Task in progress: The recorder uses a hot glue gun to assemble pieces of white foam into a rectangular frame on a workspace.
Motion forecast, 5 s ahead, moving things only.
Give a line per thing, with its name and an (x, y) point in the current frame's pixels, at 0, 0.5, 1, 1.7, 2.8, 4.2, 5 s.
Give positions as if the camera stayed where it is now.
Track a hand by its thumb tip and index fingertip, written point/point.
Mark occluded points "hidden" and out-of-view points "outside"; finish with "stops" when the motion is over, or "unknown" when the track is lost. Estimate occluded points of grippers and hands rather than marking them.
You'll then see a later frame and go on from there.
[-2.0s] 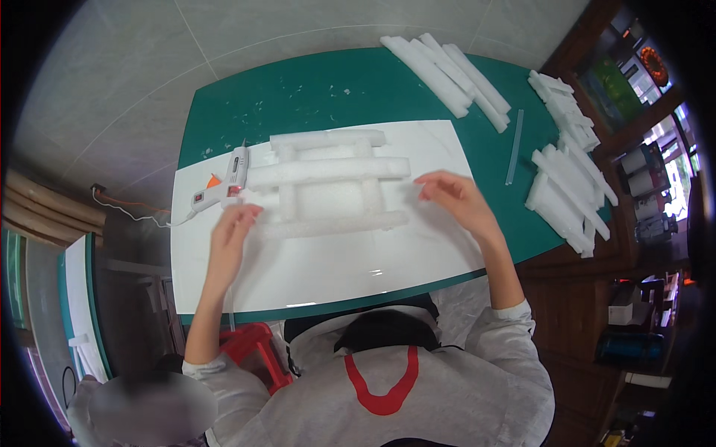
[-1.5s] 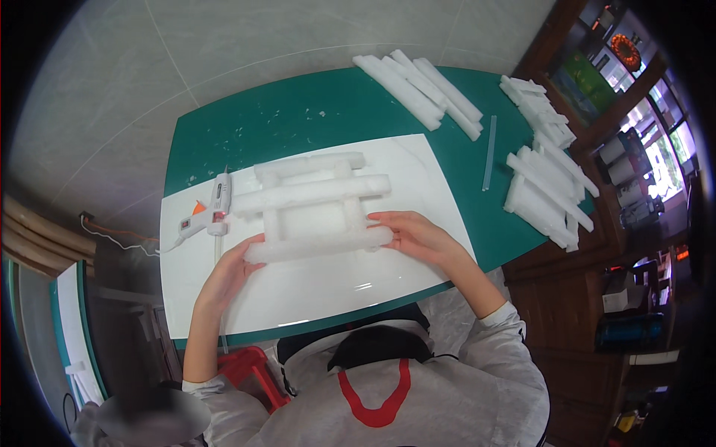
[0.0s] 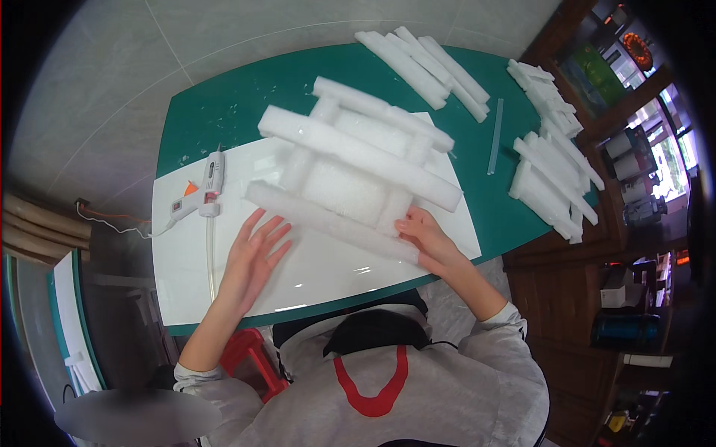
white foam frame with crossbar: (356, 165) (350, 163) (468, 114) (574, 148) stops
white hot glue gun: (207, 191) (207, 191) (207, 191) (207, 191) (207, 191) (224, 174) (278, 116)
left hand: (260, 231)/(266, 209) (315, 224)/(306, 203) (283, 212)/(300, 173) (219, 219)/(240, 197) (212, 219)/(234, 206) (207, 195)/(212, 169) (258, 128)/(264, 109)
right hand: (390, 225)/(373, 209) (384, 238)/(377, 207) (487, 181)/(472, 162) (582, 164)/(573, 166) (522, 143)/(524, 142) (408, 151)/(401, 153) (409, 152)/(401, 153)

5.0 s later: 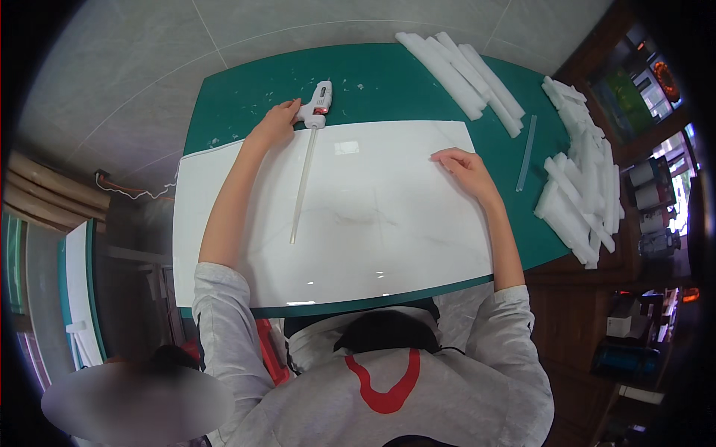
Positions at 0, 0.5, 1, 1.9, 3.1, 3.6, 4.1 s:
left hand: (293, 118)/(301, 100) (281, 140)/(284, 114) (277, 214)/(283, 188) unknown

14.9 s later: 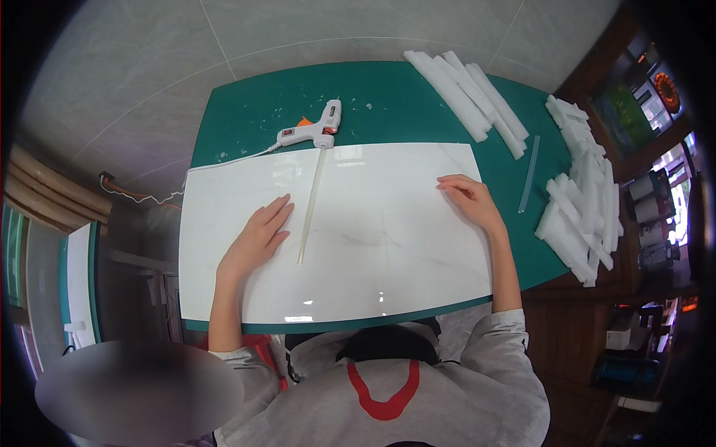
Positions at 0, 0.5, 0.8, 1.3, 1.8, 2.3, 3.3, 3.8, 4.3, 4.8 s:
right hand: (448, 189)/(441, 189) (449, 189)/(441, 189) (449, 189)/(441, 190) (449, 190)/(441, 189) (449, 190)/(441, 190) (447, 201)/(453, 199) (446, 202)/(460, 199) (446, 204)/(461, 201) (447, 203)/(462, 201) (450, 191)/(466, 194)

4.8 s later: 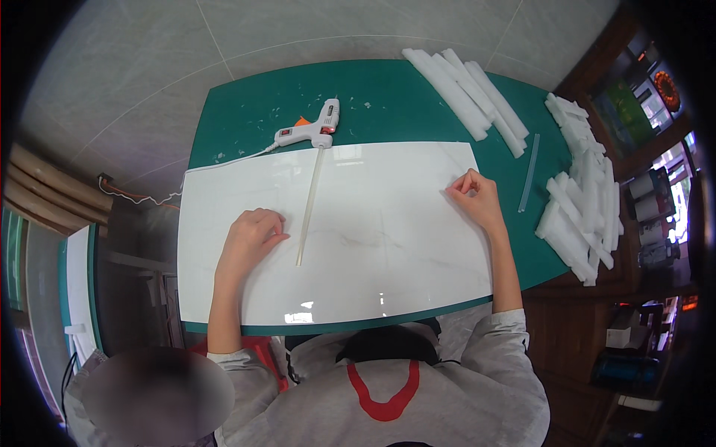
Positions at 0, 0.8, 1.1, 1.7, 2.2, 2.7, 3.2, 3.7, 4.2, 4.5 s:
square white foam frame: hidden (204, 209) (204, 209) (204, 209) (204, 209) (204, 209) (204, 209) (204, 209) (237, 204) (257, 196)
long white foam strip: (499, 97) (499, 97) (499, 97) (499, 97) (499, 97) (499, 97) (499, 97) (495, 96) (504, 63) (475, 55)
left hand: (285, 237)/(275, 231) (285, 240)/(270, 236) (301, 264)/(284, 256) (363, 330)/(356, 323) (356, 330)/(351, 324) (271, 288)/(271, 283) (128, 257)/(133, 245) (147, 238)/(162, 230) (174, 219)/(187, 211) (198, 200)/(199, 187)
right hand: (450, 191)/(466, 194) (450, 188)/(468, 194) (450, 190)/(469, 195) (450, 185)/(467, 192) (462, 175)/(469, 188) (444, 177)/(445, 178) (502, 133)/(506, 119) (509, 126)/(519, 115) (514, 109)/(526, 101) (494, 122)/(505, 105)

